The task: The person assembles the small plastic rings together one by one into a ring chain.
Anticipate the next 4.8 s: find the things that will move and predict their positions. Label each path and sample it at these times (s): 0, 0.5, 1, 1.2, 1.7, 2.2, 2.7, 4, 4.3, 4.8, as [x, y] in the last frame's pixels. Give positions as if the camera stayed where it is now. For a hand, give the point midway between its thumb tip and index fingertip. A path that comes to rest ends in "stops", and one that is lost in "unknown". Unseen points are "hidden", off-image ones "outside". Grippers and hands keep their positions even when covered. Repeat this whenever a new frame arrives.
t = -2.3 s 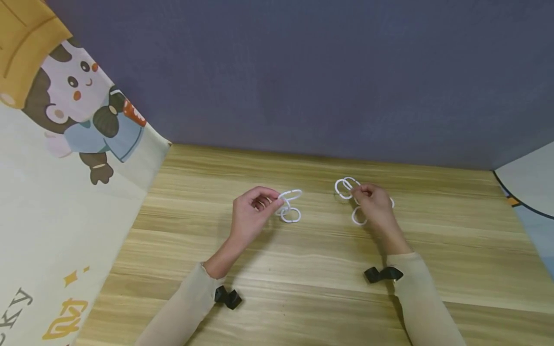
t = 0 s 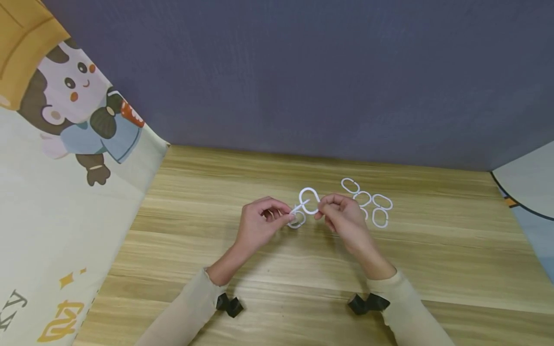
white plastic ring: [309, 201] [312, 199] [315, 207] [315, 208] [313, 210] [308, 213] [304, 219] [299, 200] [298, 204] [295, 209]
left hand: [294, 215] [292, 213] [286, 208] [286, 208] [288, 210] [297, 213] [295, 219] [291, 202] [290, 207] [287, 212]
right hand: [322, 209] [325, 208] [329, 202] [328, 203] [327, 206] [322, 208] [319, 214] [351, 176] [357, 181] [356, 191]

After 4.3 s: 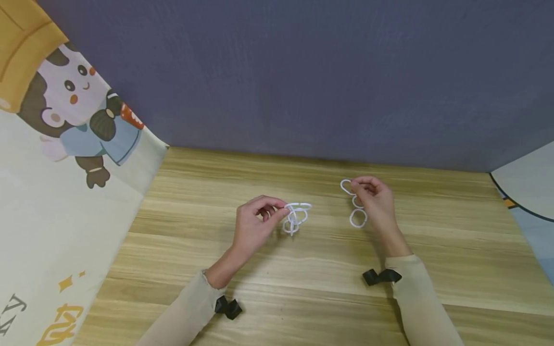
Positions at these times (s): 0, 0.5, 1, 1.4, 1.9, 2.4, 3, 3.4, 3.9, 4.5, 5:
white plastic ring: [349, 186] [346, 193] [347, 192] [346, 193] [349, 184] [351, 183] [338, 192] [329, 197] [313, 205] [305, 211] [306, 214]
left hand: [289, 209] [286, 214] [286, 213] [286, 214] [287, 211] [287, 212] [288, 219] [288, 221] [290, 222] [292, 223] [286, 219]
right hand: [356, 183] [356, 193] [354, 197] [352, 199] [360, 188] [365, 184] [354, 189] [347, 194] [332, 203] [323, 210] [325, 199]

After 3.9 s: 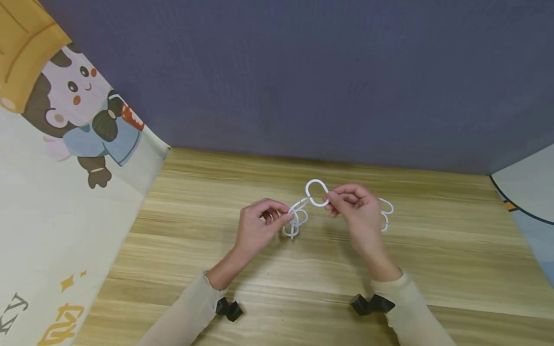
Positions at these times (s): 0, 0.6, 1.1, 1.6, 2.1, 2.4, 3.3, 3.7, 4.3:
white plastic ring: [317, 193] [309, 200] [312, 203] [315, 210] [317, 208] [320, 207] [315, 214] [312, 215] [306, 201]
left hand: [293, 215] [295, 217] [288, 212] [286, 208] [291, 209] [291, 207] [304, 216] [302, 216] [300, 204]
right hand: [333, 195] [325, 202] [326, 191] [327, 197] [328, 194] [331, 194] [325, 198] [320, 202] [332, 191]

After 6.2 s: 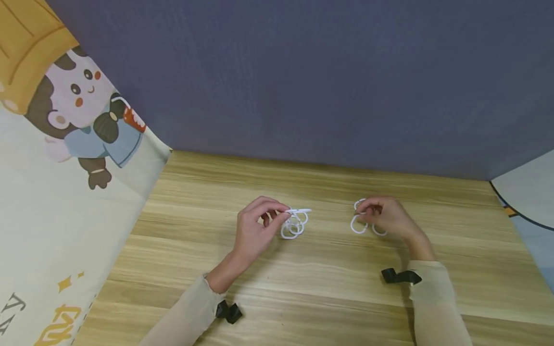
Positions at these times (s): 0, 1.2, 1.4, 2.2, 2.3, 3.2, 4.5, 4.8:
white plastic ring: [359, 224] [348, 204] [348, 197] [323, 199] [321, 201] [308, 210] [319, 220] [319, 221]
right hand: [361, 217] [356, 200] [356, 194] [334, 207] [332, 209] [320, 217] [329, 211] [327, 212]

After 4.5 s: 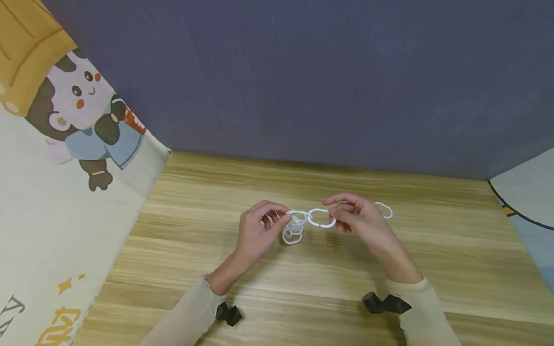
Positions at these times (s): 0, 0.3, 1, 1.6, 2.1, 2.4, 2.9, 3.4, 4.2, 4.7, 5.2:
white plastic ring: [321, 218] [321, 220] [319, 219] [315, 228] [313, 226] [307, 220] [304, 216] stops
left hand: [292, 216] [293, 216] [298, 219] [303, 229] [302, 227] [298, 224] [294, 219] stops
right hand: [331, 209] [329, 211] [327, 210] [322, 216] [323, 215] [332, 210] [361, 198] [378, 190] [377, 200] [374, 205] [374, 205]

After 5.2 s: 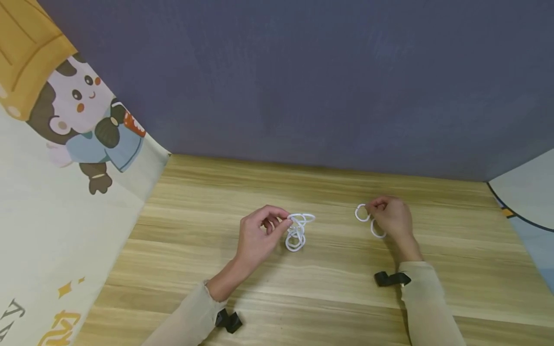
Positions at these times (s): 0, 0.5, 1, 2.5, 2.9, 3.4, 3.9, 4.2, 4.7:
white plastic ring: [301, 217] [299, 219] [300, 217] [304, 224] [307, 226] [308, 227] [306, 221] [305, 218] hidden
white plastic ring: [364, 212] [364, 207] [360, 200] [323, 225] [320, 227] [320, 227] [322, 213] [321, 209] [320, 208]
left hand: [292, 221] [290, 223] [291, 220] [296, 228] [299, 229] [300, 231] [298, 224] stops
right hand: [373, 208] [375, 202] [370, 193] [332, 214] [328, 215] [326, 215] [330, 205] [332, 207] [334, 209]

